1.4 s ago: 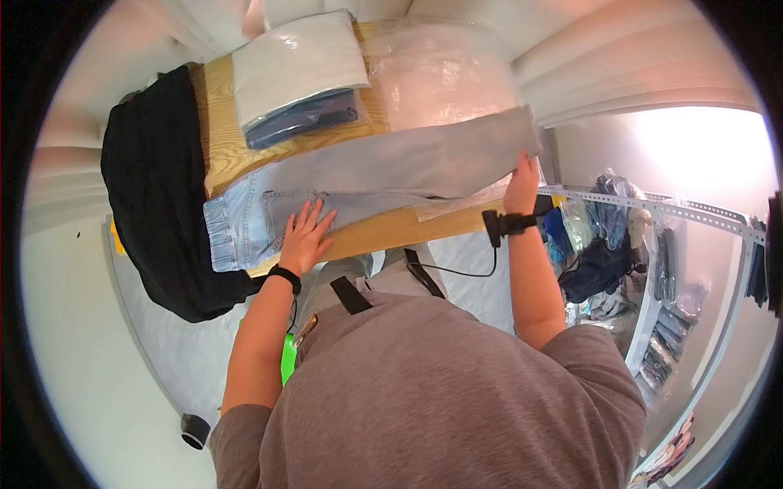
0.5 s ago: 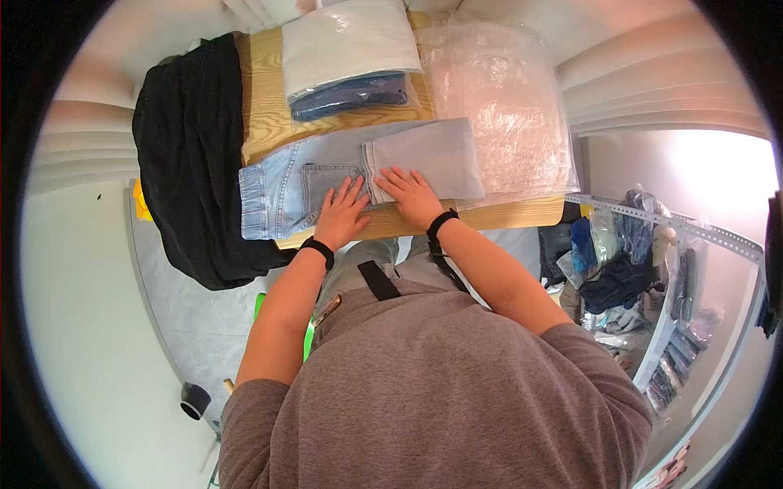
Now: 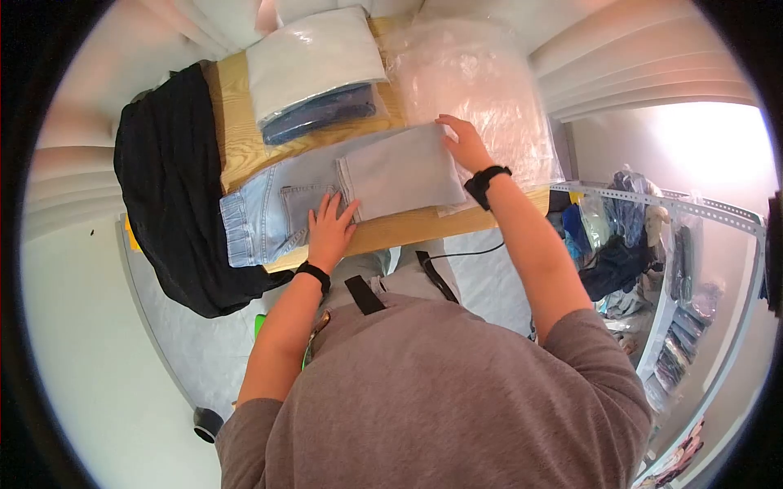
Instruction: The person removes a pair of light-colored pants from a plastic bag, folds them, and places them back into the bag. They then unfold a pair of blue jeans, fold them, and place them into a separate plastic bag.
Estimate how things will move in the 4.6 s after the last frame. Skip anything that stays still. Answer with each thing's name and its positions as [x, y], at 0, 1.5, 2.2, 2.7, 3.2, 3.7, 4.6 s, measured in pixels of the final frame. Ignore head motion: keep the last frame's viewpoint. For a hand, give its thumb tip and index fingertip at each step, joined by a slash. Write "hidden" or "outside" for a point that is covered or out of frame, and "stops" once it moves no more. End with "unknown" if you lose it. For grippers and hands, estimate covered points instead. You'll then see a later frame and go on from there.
left hand: [352, 227]/[356, 201] [351, 230]/[357, 202] [351, 229]/[357, 203] [343, 232]/[342, 201] [341, 232]/[340, 204] [249, 234]/[229, 233] [239, 232]/[236, 223]
right hand: [447, 134]/[441, 117] [453, 187]/[447, 164] [416, 178]/[419, 146] [366, 222]/[356, 188] [367, 215]/[347, 192] [354, 217]/[343, 190] [358, 213]/[343, 193]

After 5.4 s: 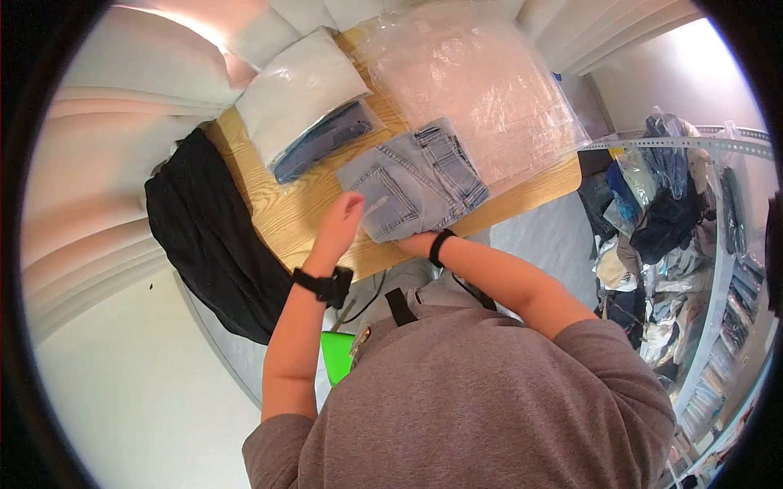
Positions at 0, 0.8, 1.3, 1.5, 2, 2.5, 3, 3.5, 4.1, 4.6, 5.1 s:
light blue jeans: [412, 182] [407, 184] [407, 178] [407, 175] [409, 179] [378, 207] [369, 211] [406, 194] [581, 215] [636, 228] [622, 203]
left hand: [361, 206]/[362, 200] [379, 212]/[361, 203] [407, 203]/[397, 171] [409, 203]/[399, 170] [369, 206]/[363, 203] [336, 239]/[334, 235] [348, 240]/[320, 217] [430, 241]/[406, 193] [538, 206]/[539, 179] [494, 207]/[500, 178] [491, 183]/[499, 164]
right hand: [389, 226]/[382, 210] [439, 169]/[454, 160] [433, 187]/[422, 160] [432, 187]/[424, 159] [455, 161]/[473, 145] [413, 192]/[415, 181] [406, 211]/[399, 190] [432, 213]/[425, 193] [591, 234]/[587, 217] [645, 243]/[640, 232] [632, 219]/[632, 201]

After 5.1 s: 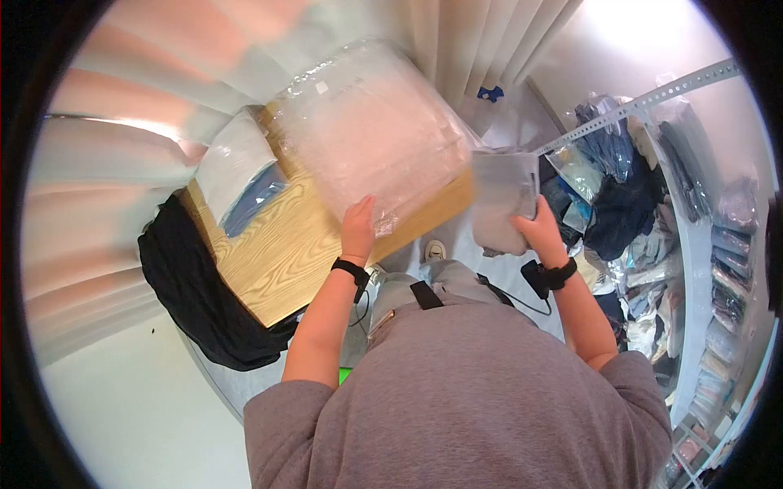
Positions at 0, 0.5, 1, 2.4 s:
light blue jeans: [504, 202] [413, 219] [391, 177] [381, 175]
clear plastic bag: [373, 137] [372, 137] [376, 145] [391, 187]
left hand: [368, 215]/[373, 197] [365, 212]/[370, 183] [408, 203]/[422, 174] [409, 263]/[409, 241]
right hand: [516, 216]/[521, 196] [430, 224]/[438, 204] [408, 193]/[421, 182] [408, 211]/[414, 208]

